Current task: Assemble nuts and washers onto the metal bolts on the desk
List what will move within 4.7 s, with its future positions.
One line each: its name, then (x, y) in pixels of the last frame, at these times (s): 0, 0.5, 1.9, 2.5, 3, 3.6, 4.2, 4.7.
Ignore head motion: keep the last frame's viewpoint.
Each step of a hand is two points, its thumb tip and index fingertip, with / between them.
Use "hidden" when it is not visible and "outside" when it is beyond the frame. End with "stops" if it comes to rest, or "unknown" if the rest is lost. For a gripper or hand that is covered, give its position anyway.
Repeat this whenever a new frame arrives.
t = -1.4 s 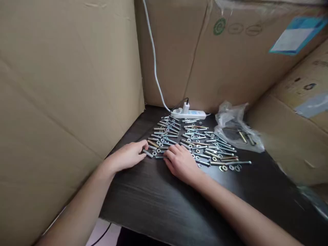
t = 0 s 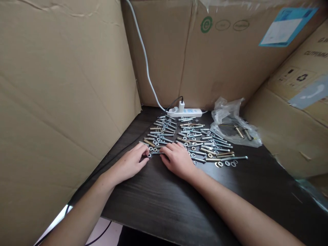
long brass bolt: (239, 131) hidden (237, 129) (236, 126) (195, 144) (197, 152) (198, 156) (201, 155)
brass hex nut: hidden hidden hidden hidden (189, 143) (192, 152) stops
left hand: (148, 158)/(148, 158) (175, 145)/(177, 149) (177, 149)/(177, 154) (180, 146)/(185, 147) (186, 148)/(189, 141) (190, 155)/(193, 153) (189, 151)/(189, 155) (189, 153)/(193, 153)
right hand: (161, 155)/(161, 154) (230, 132)/(225, 131) (237, 130)/(239, 131) (235, 127)/(235, 126) (199, 150)/(198, 149) (194, 157)/(194, 159) (192, 161)/(191, 154) (194, 158)/(193, 151)

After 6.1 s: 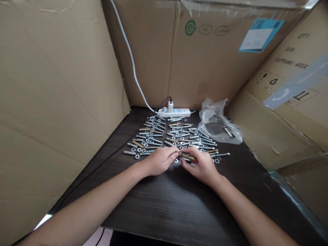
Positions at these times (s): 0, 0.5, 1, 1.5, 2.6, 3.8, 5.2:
left hand: (178, 155)/(178, 160) (175, 154)/(180, 153) (178, 154)/(176, 162) (177, 157)/(184, 158) (179, 156)/(177, 164) (180, 157)/(180, 163) (178, 158)/(184, 156)

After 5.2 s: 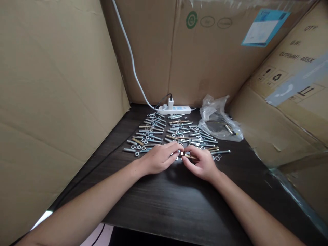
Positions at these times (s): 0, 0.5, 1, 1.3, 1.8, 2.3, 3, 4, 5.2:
left hand: (178, 155)/(184, 153) (179, 154)/(175, 162) (178, 159)/(182, 154) (180, 155)/(178, 160) (175, 154)/(182, 153) (177, 156)/(172, 165) (178, 156)/(173, 165) (178, 154)/(180, 154) (178, 155)/(179, 159)

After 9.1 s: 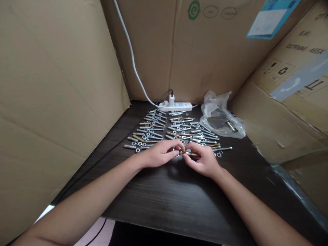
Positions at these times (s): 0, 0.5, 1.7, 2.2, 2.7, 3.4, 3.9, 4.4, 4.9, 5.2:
long brass bolt: (190, 153) (190, 154) (185, 155) (186, 155) (190, 153) (190, 150) (185, 153) (188, 152) (185, 158) (184, 157)
brass hex nut: (181, 152) (179, 152) hidden hidden hidden hidden hidden (169, 159) stops
thin metal washer: hidden hidden (177, 154) (179, 154) (181, 155) (176, 162) stops
brass metal sleeve: hidden hidden hidden hidden hidden hidden (179, 151) (169, 146) (169, 154) (170, 154)
left hand: (179, 153)/(184, 154) (179, 152)/(180, 156) (161, 158)/(159, 159) (179, 160)/(180, 154) (175, 161)/(175, 161) (174, 162)/(179, 161) (180, 156)/(182, 151) (168, 148)/(166, 149) (164, 152)/(162, 154) (166, 158)/(167, 156)
right hand: (184, 157)/(185, 154) (185, 157)/(184, 154) (179, 158)/(177, 153) (179, 157)/(176, 154) (189, 154)/(188, 156) (192, 151)/(191, 153) (184, 154)/(184, 155) (189, 153)/(188, 155) (185, 161)/(184, 160) (185, 161)/(183, 159)

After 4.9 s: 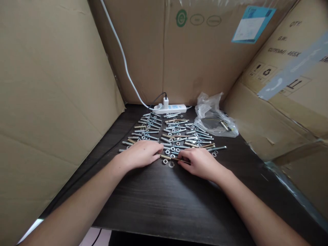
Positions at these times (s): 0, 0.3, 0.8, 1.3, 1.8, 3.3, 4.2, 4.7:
brass bolt with sleeve: (224, 126) (224, 126) (224, 126) (224, 126) hidden (179, 148) (177, 146) (222, 123)
left hand: (160, 155)/(158, 157) (162, 161)/(163, 159) (166, 161)/(165, 161) (167, 160)/(167, 160) (170, 154)/(169, 157) (173, 151)/(175, 147) (173, 147)/(173, 152) (167, 146)/(167, 149)
right hand: (181, 163)/(180, 162) (181, 163)/(180, 161) (177, 169)/(178, 169) (176, 164)/(177, 164) (219, 128)/(216, 129) (177, 153)/(176, 149) (176, 151)/(175, 146) (223, 126)/(222, 121)

